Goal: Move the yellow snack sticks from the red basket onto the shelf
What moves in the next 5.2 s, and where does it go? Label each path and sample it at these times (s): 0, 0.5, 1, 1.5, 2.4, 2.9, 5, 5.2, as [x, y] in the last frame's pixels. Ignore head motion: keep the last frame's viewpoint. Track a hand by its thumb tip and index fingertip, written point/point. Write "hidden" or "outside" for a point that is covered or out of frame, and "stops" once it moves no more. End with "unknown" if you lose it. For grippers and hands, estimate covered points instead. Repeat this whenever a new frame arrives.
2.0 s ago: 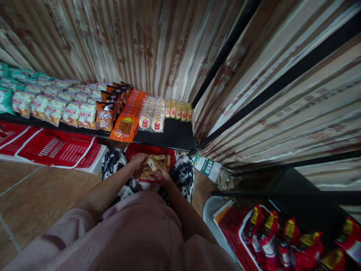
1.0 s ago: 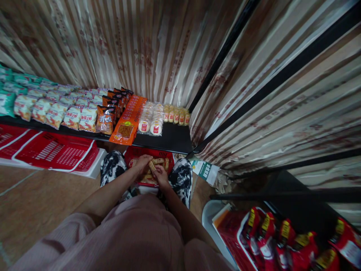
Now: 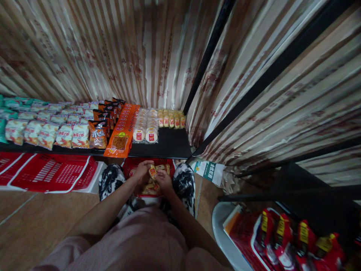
yellow wrapped snack stick: [153, 172] [159, 170] [159, 170] [159, 158] [166, 147] [166, 143] [162, 126] [162, 126]
left hand: [153, 167]/[154, 163] [154, 171]/[156, 165] [159, 175]/[159, 170] [159, 164]/[159, 160] [164, 151]/[164, 147] [165, 147]/[166, 144] [165, 130]/[165, 129] [165, 131]/[164, 129]
right hand: [155, 176]/[158, 173] [163, 166]/[165, 162] [158, 159]/[157, 156] [161, 158]/[162, 152] [168, 149]/[168, 142] [167, 145]/[167, 140] [166, 130]/[165, 126] [166, 131]/[165, 125]

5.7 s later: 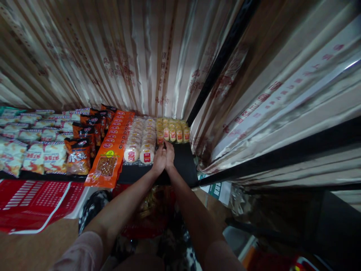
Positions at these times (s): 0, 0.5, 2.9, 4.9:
left hand: [163, 151]/[163, 145] [161, 166]/[165, 162] [137, 220]/[140, 218] [138, 221]/[140, 221]
right hand: [165, 149]/[163, 141] [163, 165]/[159, 157] [143, 218]/[139, 217] [148, 210]/[148, 201]

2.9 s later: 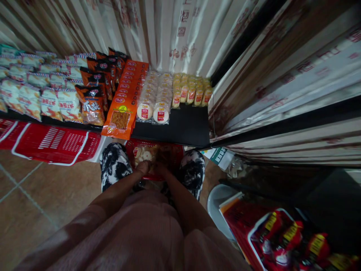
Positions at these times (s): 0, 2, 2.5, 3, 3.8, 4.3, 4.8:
left hand: [148, 169]/[150, 168] [149, 169]/[151, 169] [152, 170]/[154, 165] [156, 170]/[153, 165] [157, 169]/[154, 162] [155, 166]/[154, 161] [153, 163]/[154, 164]
right hand: [153, 168]/[150, 167] [159, 163]/[158, 157] unknown

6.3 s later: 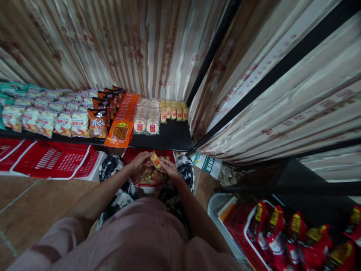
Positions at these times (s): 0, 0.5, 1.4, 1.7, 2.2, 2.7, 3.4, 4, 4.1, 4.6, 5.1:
yellow wrapped snack stick: [156, 160] [160, 155] [166, 145] [167, 144] [166, 142] [169, 139] [171, 134] [172, 128] [172, 127] [172, 122] [172, 118]
left hand: [153, 154]/[153, 158] [159, 153]/[156, 153] [164, 146]/[164, 143] [164, 145]/[164, 143] [162, 143]/[163, 143] [164, 141]/[166, 140] [167, 137]/[169, 134] [169, 133]/[171, 129] [170, 132]/[172, 128] [171, 127]/[172, 125] [172, 123]/[173, 121]
right hand: [160, 162]/[159, 161] [164, 159]/[163, 158] [168, 150]/[167, 150] [169, 148]/[168, 148] [169, 146]/[168, 146] [171, 142]/[169, 142] [172, 137]/[171, 135] [174, 133]/[173, 130] [174, 132]/[174, 129] [173, 128]/[173, 125] [173, 125]/[173, 121]

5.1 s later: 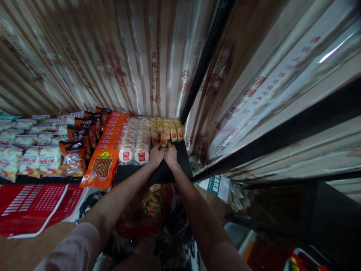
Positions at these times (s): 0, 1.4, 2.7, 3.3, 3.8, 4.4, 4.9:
left hand: [163, 148]/[164, 144] [159, 150]/[160, 144] [158, 171]/[161, 169] [144, 199]/[149, 195] unknown
right hand: [166, 149]/[165, 143] [163, 150]/[161, 142] [160, 171]/[156, 165] [150, 194]/[144, 190] unknown

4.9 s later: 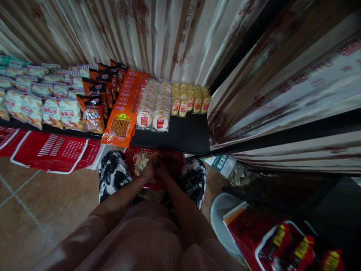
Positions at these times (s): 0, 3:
right hand: [155, 167]/[154, 160] [163, 167]/[165, 158]

